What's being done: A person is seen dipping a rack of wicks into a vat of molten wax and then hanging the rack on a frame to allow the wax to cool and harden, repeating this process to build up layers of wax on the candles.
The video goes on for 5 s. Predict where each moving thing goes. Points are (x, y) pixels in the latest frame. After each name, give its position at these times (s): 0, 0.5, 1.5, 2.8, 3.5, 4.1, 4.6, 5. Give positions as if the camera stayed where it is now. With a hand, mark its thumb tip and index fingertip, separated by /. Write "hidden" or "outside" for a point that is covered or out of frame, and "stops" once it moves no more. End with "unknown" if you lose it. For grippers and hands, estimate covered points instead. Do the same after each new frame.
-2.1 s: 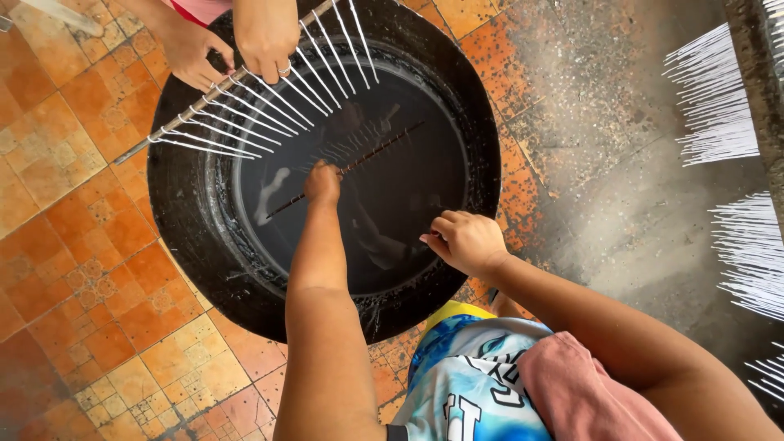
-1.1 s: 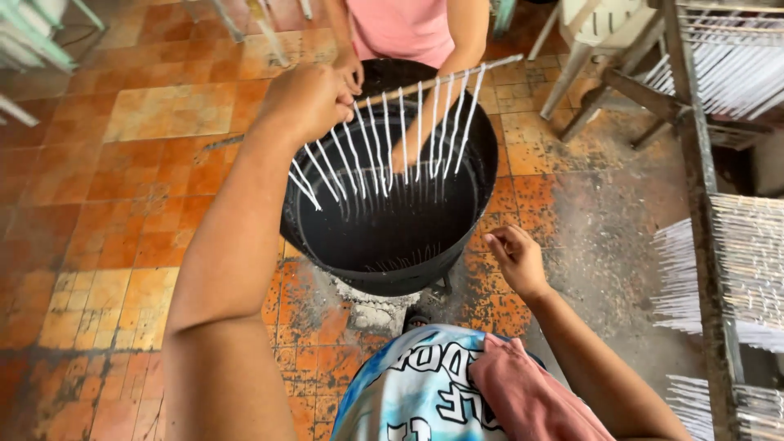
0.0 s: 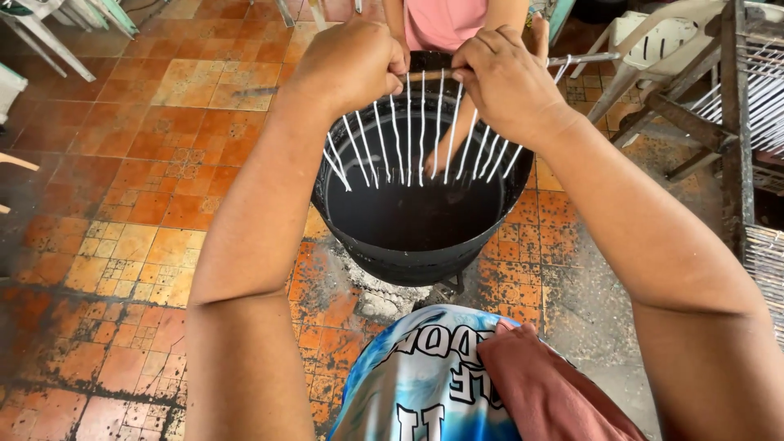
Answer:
wooden rod with hanging white wicks: (429, 76) (445, 51) (462, 54) (447, 120) (428, 202) (421, 207) (426, 196) (421, 152)
left hand: (396, 89)/(393, 79) (319, 142)/(309, 96) (362, 196)/(367, 188) (405, 132)/(391, 134) (406, 208)/(405, 206) (405, 209)/(402, 209) (404, 200)/(403, 198) (393, 158)/(394, 155)
right hand: (459, 70)/(462, 71) (479, 46)/(487, 51) (500, 48)/(496, 52) (471, 116)/(474, 121) (526, 265)/(537, 247) (549, 436)/outside (564, 373)/(568, 376) (578, 224)/(581, 215)

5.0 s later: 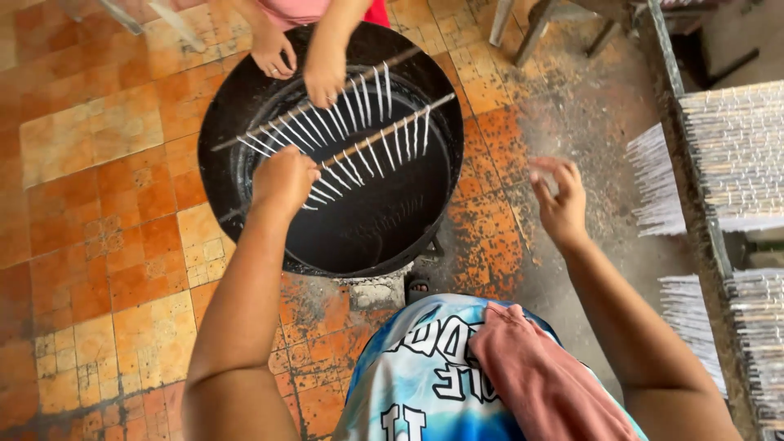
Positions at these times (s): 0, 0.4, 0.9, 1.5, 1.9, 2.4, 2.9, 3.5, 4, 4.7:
wooden rod with hanging white wicks: (343, 156) (313, 103) (310, 85) (320, 87) (324, 85) (314, 87) (314, 90) (361, 192) (368, 180) (368, 179)
left hand: (315, 176)/(314, 171) (269, 134)/(264, 137) (259, 132)/(251, 127) (279, 130)/(267, 123) (282, 127)/(270, 125) (272, 128)/(260, 129) (275, 133)/(266, 133) (340, 208)/(340, 205) (348, 199)/(345, 196) (347, 197)/(345, 194)
right hand: (534, 175)/(533, 165) (434, 225)/(422, 218) (418, 216)/(414, 211) (370, 174)/(369, 160) (365, 175)/(365, 166) (364, 181)/(363, 179) (412, 202)/(405, 199) (431, 208)/(424, 201) (450, 206)/(445, 199) (422, 214)/(425, 208)

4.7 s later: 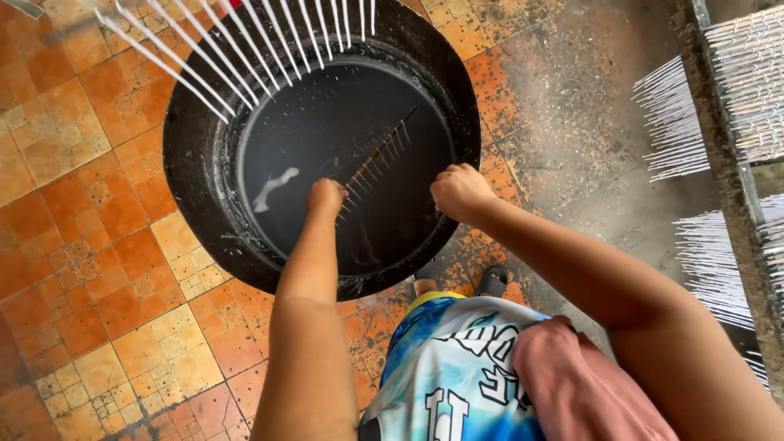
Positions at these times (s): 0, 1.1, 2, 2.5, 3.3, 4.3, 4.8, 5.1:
wooden rod with hanging white wicks: (364, 169) (232, 79) (349, 171) (352, 161) (351, 169) (237, 98) (133, 56) (199, 95)
left hand: (346, 194)/(343, 189) (205, 122)/(193, 117) (329, 200)/(327, 196) (340, 191)/(335, 188) (341, 198)/(337, 196) (225, 141)/(198, 142) (125, 114)/(114, 117) (191, 142)/(174, 145)
right hand: (437, 205)/(440, 199) (432, 203)/(440, 207) (438, 208)/(438, 205) (433, 211)/(436, 207) (426, 207)/(420, 195) (436, 199)/(418, 179) (428, 206)/(421, 190) (442, 189)/(432, 146)

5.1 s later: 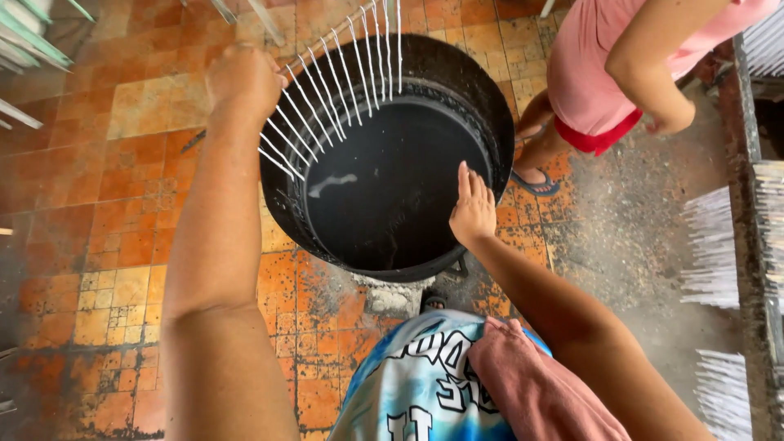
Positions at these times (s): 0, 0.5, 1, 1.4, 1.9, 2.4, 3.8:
wooden rod with hanging white wicks: (309, 55) (390, 167) (399, 180) (406, 174) (405, 167) (381, 121) (394, 104)
left hand: (289, 83)/(278, 81) (369, 185)/(367, 181) (387, 195)/(385, 192) (388, 193)/(386, 191) (386, 184)/(384, 181) (352, 139)/(351, 135) (342, 113)/(343, 111)
right hand: (460, 203)/(464, 162) (468, 206)/(471, 163) (468, 205)/(466, 162) (471, 206)/(466, 164) (470, 204)/(467, 164) (459, 162)/(472, 132) (472, 102)/(471, 100)

